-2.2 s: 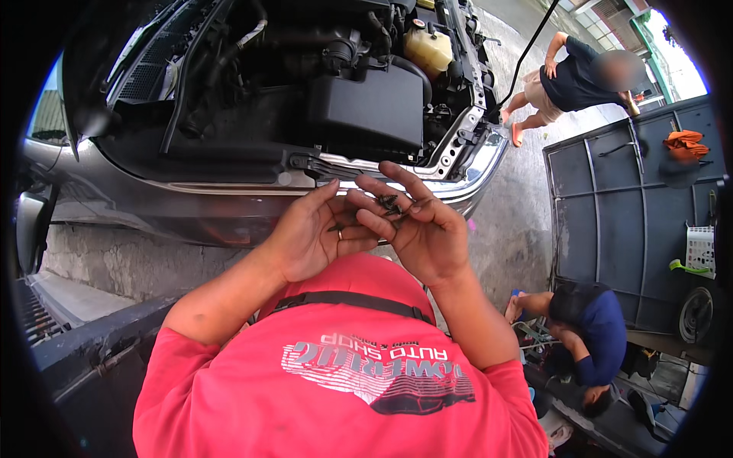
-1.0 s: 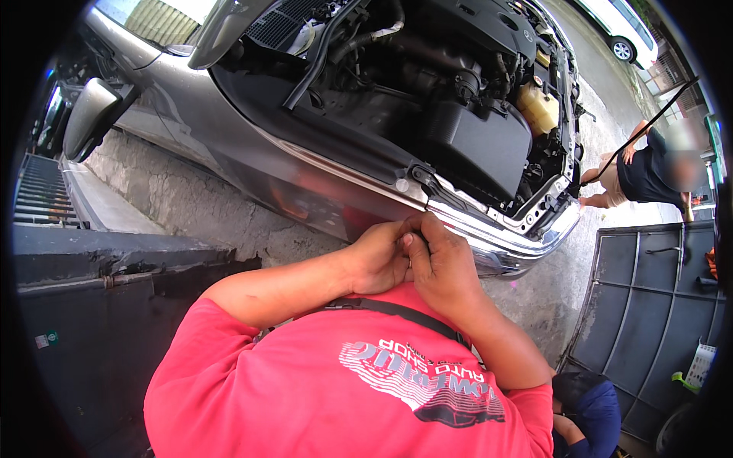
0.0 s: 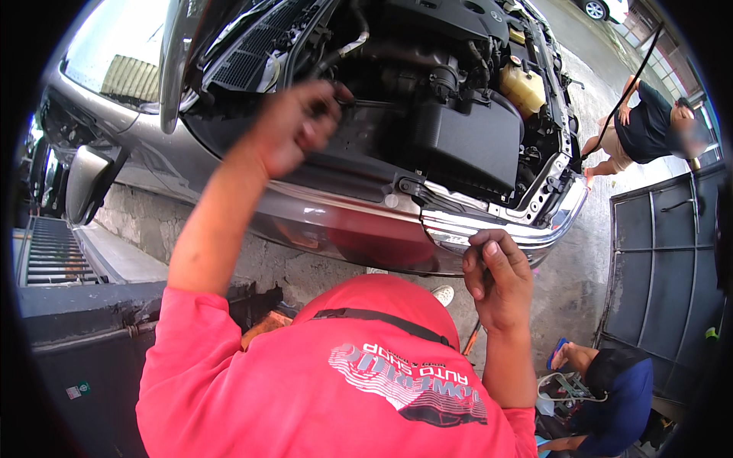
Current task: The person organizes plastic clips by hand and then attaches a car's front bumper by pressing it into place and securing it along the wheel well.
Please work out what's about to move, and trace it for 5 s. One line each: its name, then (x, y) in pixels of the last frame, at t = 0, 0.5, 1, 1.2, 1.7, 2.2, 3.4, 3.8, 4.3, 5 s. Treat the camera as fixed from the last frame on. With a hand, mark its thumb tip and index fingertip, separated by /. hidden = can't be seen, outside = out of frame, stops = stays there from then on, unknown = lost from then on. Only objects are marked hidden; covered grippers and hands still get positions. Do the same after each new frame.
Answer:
handful of small dark clips and bolts: hidden hidden hidden hidden (464, 281) (466, 267) stops
left hand: (329, 89)/(343, 97) (270, 34)/(260, 36) (272, 43)/(273, 38) (268, 45)/(273, 39) (268, 31)/(265, 29) (251, 24)/(247, 23) (447, 248)/(460, 232) (448, 260)/(480, 232) (443, 272)/(499, 221) (440, 268)/(460, 245)
right hand: (491, 244)/(475, 240) (488, 271)/(477, 270) (478, 262)/(469, 261) (471, 261)/(462, 259) (475, 263)/(459, 261) (501, 255)/(463, 240) (494, 259)/(455, 241) (497, 262)/(462, 243) (502, 265)/(462, 242) (513, 269)/(466, 243)

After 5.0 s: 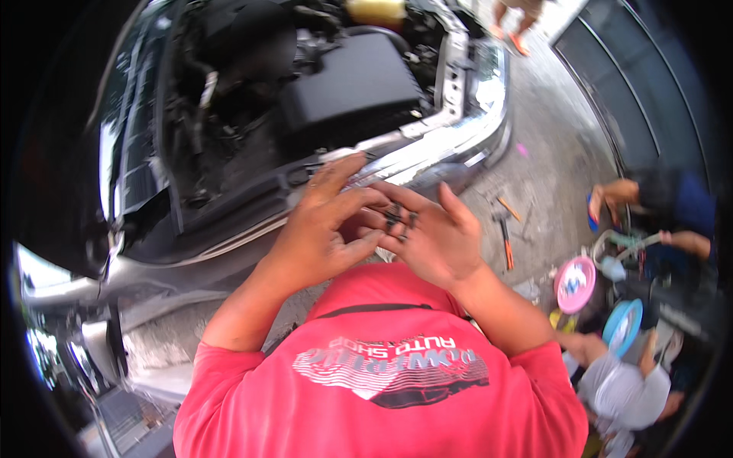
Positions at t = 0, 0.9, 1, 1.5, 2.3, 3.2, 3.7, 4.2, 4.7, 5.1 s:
handful of small dark clips and bolts: (397, 220) (401, 224) (400, 228) (423, 219) (534, 67) hidden hidden hidden hidden (362, 164)
left hand: (373, 232)/(377, 198) (167, 125)/(169, 112) (166, 129)/(163, 122) (156, 128)/(152, 127) (185, 208)/(178, 199) (189, 172)/(184, 175) (160, 165)/(156, 163) (142, 145)/(140, 143) (136, 152)/(133, 150) (323, 159)/(320, 148)
right hand: (454, 188)/(388, 191) (405, 235)/(391, 204) (399, 236)/(383, 207) (424, 204)/(417, 202) (529, 54)/(523, 54) (375, 125)/(370, 136) (388, 150)/(383, 160) (392, 145)/(386, 154) (392, 136)/(384, 145) (361, 128)/(342, 156)

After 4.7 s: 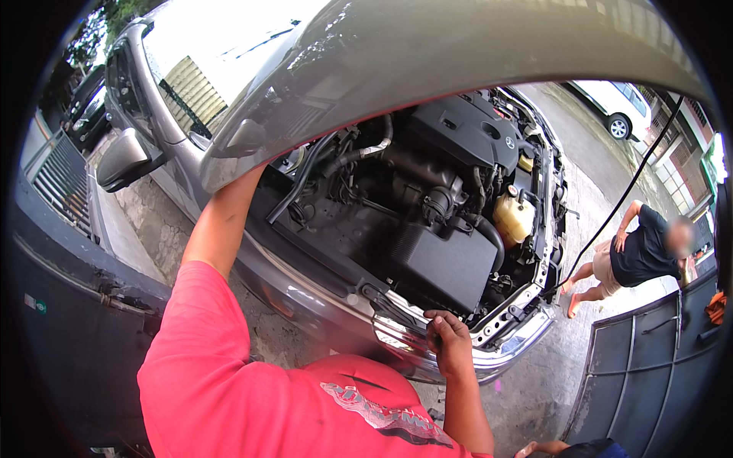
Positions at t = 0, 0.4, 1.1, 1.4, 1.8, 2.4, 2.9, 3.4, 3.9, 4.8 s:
handful of small dark clips and bolts: hidden (404, 318) (409, 318) (409, 323) stops
left hand: (290, 126)/(290, 121) (389, 296)/(394, 288) (325, 117)/(328, 109) (328, 114)/(327, 108) (327, 115)/(328, 109) (330, 118)/(330, 114) (330, 115)/(330, 110) (317, 122)/(317, 117) (308, 129)/(312, 124) (308, 126)/(312, 123)
right hand: (434, 317)/(424, 316) (425, 300)/(398, 301) (421, 311)/(404, 304) (422, 317)/(404, 314) stops

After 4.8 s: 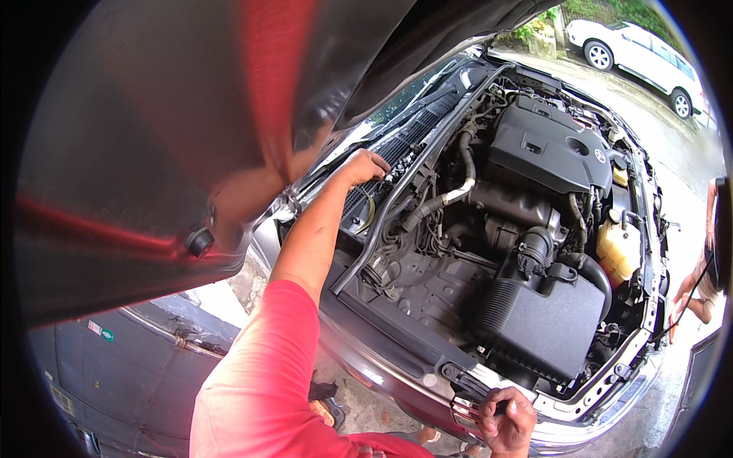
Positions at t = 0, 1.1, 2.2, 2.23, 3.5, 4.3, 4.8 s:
handful of small dark clips and bolts: (500, 409) (499, 404) (506, 404) (508, 403) (502, 403) (503, 390) (499, 389)
left hand: (383, 175)/(388, 171) (381, 186)/(385, 179) (371, 168)/(377, 164) (371, 168)/(377, 164) (373, 175)/(376, 171) (413, 251)/(418, 252) (444, 351)/(464, 354)
right hand: (517, 401)/(494, 396) (516, 399)/(496, 392) (523, 398)/(506, 385) (524, 398)/(508, 385) (516, 403)/(509, 377) (511, 398)/(506, 366) (551, 378)/(503, 350)

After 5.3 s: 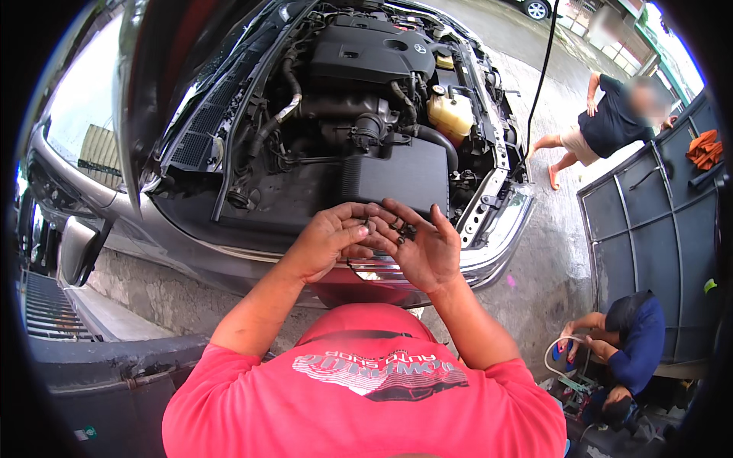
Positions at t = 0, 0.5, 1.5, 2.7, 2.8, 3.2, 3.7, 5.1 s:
handful of small dark clips and bolts: (405, 232) (426, 230) (438, 230) (399, 242) (395, 243) (369, 241) hidden (327, 260)
small dark clip: (368, 224) (388, 229) (393, 223) hidden hidden hidden hidden hidden
left hand: (367, 228)/(376, 212) (403, 229)/(412, 212) (415, 230)/(419, 215) (401, 249)/(395, 238) (395, 249)/(387, 239) (339, 230)/(343, 227) (300, 252)/(310, 242) (333, 268)/(325, 248)
right hand: (440, 203)/(387, 203) (460, 200)/(406, 203) (480, 198)/(416, 200) (426, 200)/(374, 216) (418, 202)/(366, 220) (378, 229)/(354, 224) (370, 235)/(337, 219) (341, 211)/(306, 227)

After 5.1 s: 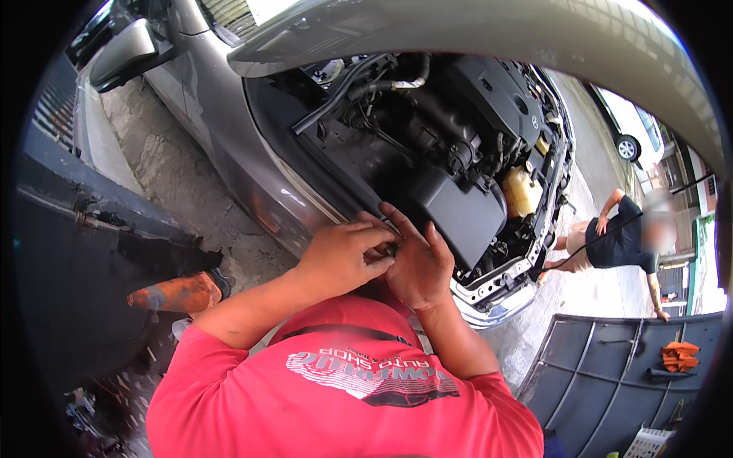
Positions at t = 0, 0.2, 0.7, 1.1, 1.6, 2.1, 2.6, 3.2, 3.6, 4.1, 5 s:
handful of small dark clips and bolts: (389, 250) (385, 242) (392, 232) (439, 266) (444, 286) (438, 276) (435, 279) (438, 275) stops
left hand: (387, 259)/(393, 238) (385, 254)/(386, 237) (381, 201)/(374, 184) (348, 65)/(340, 59) (359, 52)/(352, 49) (366, 46)/(359, 46) (372, 40)/(367, 42) (371, 31)/(370, 38) (372, 13)/(372, 20) (392, 16)/(392, 23) (351, 53)/(345, 50)
right hand: (440, 222)/(386, 206) (426, 219)/(379, 206) (404, 236)/(389, 215) (442, 273)/(441, 256) (453, 284)/(449, 277) (447, 276)/(443, 268) (446, 279)/(441, 271) (447, 275)/(444, 266) (447, 276)/(443, 267) (450, 275)/(446, 267) (450, 272)/(448, 264)

